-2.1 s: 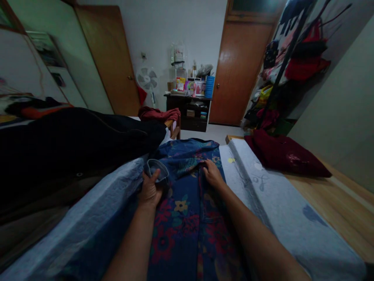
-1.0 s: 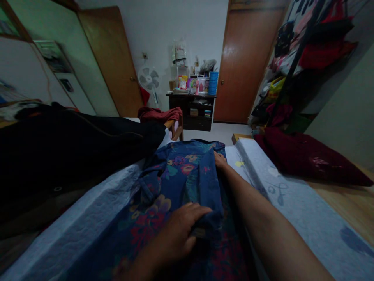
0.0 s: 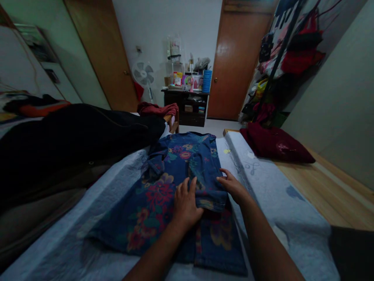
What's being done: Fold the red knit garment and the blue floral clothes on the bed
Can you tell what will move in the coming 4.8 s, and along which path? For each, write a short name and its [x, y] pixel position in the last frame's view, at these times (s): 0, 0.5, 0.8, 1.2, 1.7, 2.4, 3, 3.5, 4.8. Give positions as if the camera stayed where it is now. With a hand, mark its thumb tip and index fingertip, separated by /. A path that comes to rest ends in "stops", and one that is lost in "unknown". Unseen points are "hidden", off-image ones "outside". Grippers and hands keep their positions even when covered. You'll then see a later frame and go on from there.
left hand: [199, 207]/[197, 180] [198, 207]/[197, 189] [203, 217]/[204, 205] [199, 227]/[203, 210] [199, 234]/[203, 233] [186, 161]/[190, 155] [191, 157]/[193, 157] [193, 159]/[195, 155] [195, 156]/[192, 152]
right hand: [217, 177]/[218, 170] [222, 204]/[224, 187] [228, 210]/[229, 195] [229, 217]/[228, 203] [228, 222]/[225, 210] [217, 167]/[216, 164] [214, 146]/[213, 142] stops

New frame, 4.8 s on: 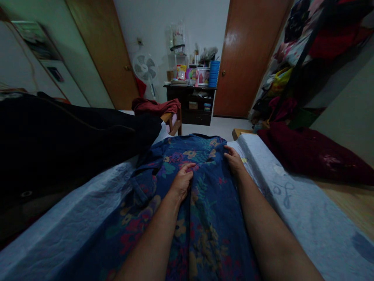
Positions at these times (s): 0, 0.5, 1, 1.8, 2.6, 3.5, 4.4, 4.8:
left hand: [199, 172]/[195, 164] [194, 176]/[197, 169] [191, 167]/[194, 168] [187, 175]/[189, 175] [195, 176]/[200, 169] [195, 175]/[199, 170] [206, 181]/[209, 172] [214, 190]/[209, 172]
right hand: [223, 154]/[223, 146] [225, 153]/[226, 144] [224, 153]/[226, 143] [224, 155]/[225, 142] [222, 154]/[221, 144] [222, 153]/[222, 140] [208, 159]/[209, 150] [208, 153]/[207, 149]

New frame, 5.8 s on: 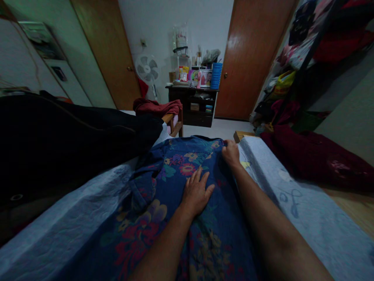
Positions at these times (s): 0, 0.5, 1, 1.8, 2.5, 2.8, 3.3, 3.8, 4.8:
left hand: [212, 185]/[209, 173] [197, 188]/[195, 173] [201, 189]/[199, 168] [194, 176]/[193, 169] [200, 179]/[196, 168] [199, 179]/[196, 168] [195, 175]/[194, 170] [207, 183]/[212, 176] [212, 192]/[208, 174]
right hand: [226, 147]/[224, 142] [213, 160]/[214, 153] [209, 194]/[210, 180] [209, 199]/[210, 184] [209, 199]/[210, 184] [209, 199]/[210, 184] [208, 199]/[210, 184] [199, 216]/[210, 185] [209, 166]/[212, 158]

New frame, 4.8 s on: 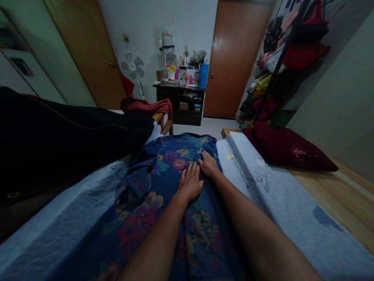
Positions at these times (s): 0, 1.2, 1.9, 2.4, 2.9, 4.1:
blue floral long-sleeved shirt: [176, 191] [176, 192] [176, 195] [175, 200] [173, 203] [172, 208]
left hand: [202, 181]/[199, 166] [200, 182]/[203, 169] [202, 185]/[206, 177] [212, 260]/[211, 224] outside/[210, 227] outside/[205, 252]
right hand: [199, 160]/[201, 152] [206, 182]/[209, 170] [216, 230]/[218, 206] [216, 232]/[218, 207] [227, 267]/[225, 229] [233, 276]/[228, 244]

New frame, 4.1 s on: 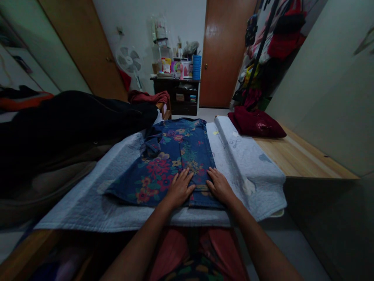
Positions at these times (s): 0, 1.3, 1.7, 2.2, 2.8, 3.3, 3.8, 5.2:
left hand: [194, 185]/[194, 174] [195, 188]/[196, 189] [194, 190]/[196, 190] [193, 190]/[195, 189] [196, 163]/[196, 155] [196, 163]/[195, 155] [196, 163]/[194, 156] [164, 160]/[162, 152]
right hand: [208, 181]/[207, 172] [196, 176]/[190, 169] [189, 170]/[188, 160] [193, 179]/[190, 166] [198, 162]/[197, 155] [199, 164]/[201, 156] [203, 180]/[204, 168] [196, 178]/[195, 167]

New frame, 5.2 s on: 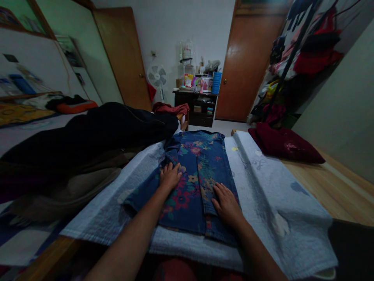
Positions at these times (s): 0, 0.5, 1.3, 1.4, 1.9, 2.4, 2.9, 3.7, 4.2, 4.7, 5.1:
blue floral long-sleeved shirt: [191, 170] [192, 170] [192, 171] [192, 172] [200, 171] [205, 172] stops
left hand: [180, 173]/[179, 164] [202, 180]/[204, 166] [157, 178]/[158, 170] [156, 179]/[157, 173] [177, 180]/[180, 177] [199, 204]/[202, 196] [184, 188]/[183, 176] [181, 185]/[184, 183] [193, 190]/[188, 179] stops
right hand: [213, 199]/[213, 186] [209, 173]/[209, 163] [226, 156]/[226, 157] [228, 158]/[228, 158] [231, 153]/[230, 149] [250, 158]/[248, 154] [252, 159]/[257, 154] [195, 188]/[195, 181] [196, 181]/[197, 180] [199, 184]/[199, 174] [196, 198]/[192, 196]

